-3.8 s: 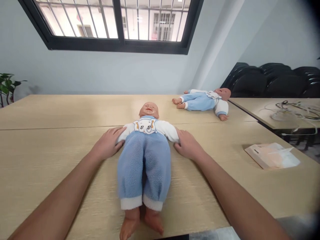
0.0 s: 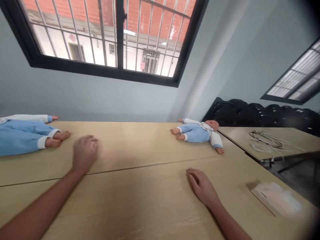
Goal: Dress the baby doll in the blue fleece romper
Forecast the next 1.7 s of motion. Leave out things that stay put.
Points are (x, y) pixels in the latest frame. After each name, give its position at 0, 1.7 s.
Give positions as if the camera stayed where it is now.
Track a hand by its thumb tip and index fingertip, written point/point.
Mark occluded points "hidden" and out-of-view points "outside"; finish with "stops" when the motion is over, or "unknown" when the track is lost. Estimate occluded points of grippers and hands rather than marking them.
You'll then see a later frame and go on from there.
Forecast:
right hand: (190, 174)/(187, 172) (195, 136)/(193, 141)

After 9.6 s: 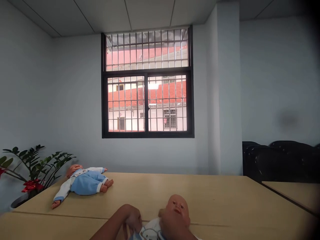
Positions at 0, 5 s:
baby doll in white bodysuit: (159, 228) outside
blue fleece romper: (149, 233) (138, 211)
left hand: (137, 239)/(138, 233) (122, 189)/(122, 190)
right hand: (163, 221)/(158, 218) (163, 208)/(156, 203)

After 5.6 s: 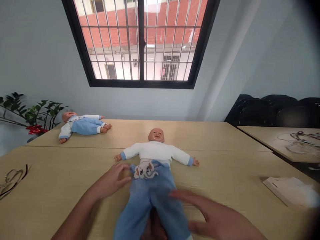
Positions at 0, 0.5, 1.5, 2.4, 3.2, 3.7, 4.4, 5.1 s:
blue fleece romper: (151, 197) (151, 193) (155, 191) (154, 196) (159, 195) (159, 195) (158, 199) (162, 203)
left hand: (133, 178)/(134, 171) (145, 178)/(145, 161) (144, 178)/(146, 169) (142, 179)/(146, 170) (151, 194)/(155, 176) (152, 192)/(153, 182) (150, 186)/(153, 177) (147, 212)/(151, 199)
right hand: (183, 218)/(169, 192) (154, 161)/(151, 159) (153, 171)/(150, 164) (153, 186)/(150, 176) (150, 187)/(148, 164) unknown

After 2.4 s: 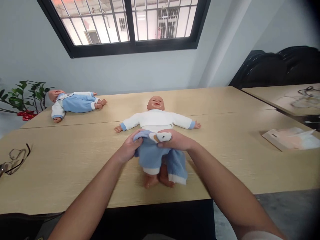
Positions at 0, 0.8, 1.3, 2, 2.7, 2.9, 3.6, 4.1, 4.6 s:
baby doll in white bodysuit: (157, 125) (157, 125) (157, 125) (157, 125) (157, 125) (157, 125) (157, 125) (159, 121) (162, 122)
blue fleece romper: (159, 153) (164, 152) (164, 153) (163, 156) (167, 158) (167, 161) (175, 181) (172, 172) (166, 165)
left hand: (146, 140)/(149, 133) (156, 153)/(159, 139) (157, 150)/(157, 143) (154, 146)/(156, 140) (153, 166)/(156, 157) (149, 162)/(157, 153) (156, 179)/(158, 171) (151, 164)/(156, 163) (142, 150)/(144, 146)
right hand: (157, 145)/(153, 138) (154, 146)/(151, 128) unknown

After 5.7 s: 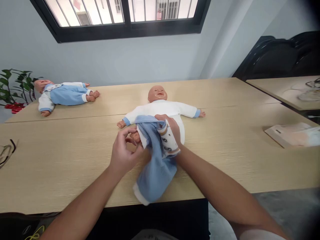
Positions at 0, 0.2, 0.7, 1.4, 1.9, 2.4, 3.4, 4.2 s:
baby doll in white bodysuit: (162, 115) (163, 114) (160, 118) (162, 121) stops
blue fleece romper: (156, 153) (150, 152) (148, 135) (165, 130) (167, 135) (166, 131) (165, 128) (164, 133)
left hand: (142, 142)/(135, 131) (138, 138)/(132, 130) (129, 130)/(124, 125) (144, 170)/(137, 169) (151, 148)/(145, 154) (165, 105)/(163, 106) (169, 108)/(173, 110) (172, 124)/(177, 119)
right hand: (153, 124)/(151, 122) (153, 125)/(151, 118) (167, 112)/(160, 117) (187, 102)/(180, 105) (180, 107)/(175, 108) (190, 101)/(178, 108) (182, 110)/(178, 107) (183, 107)/(177, 108)

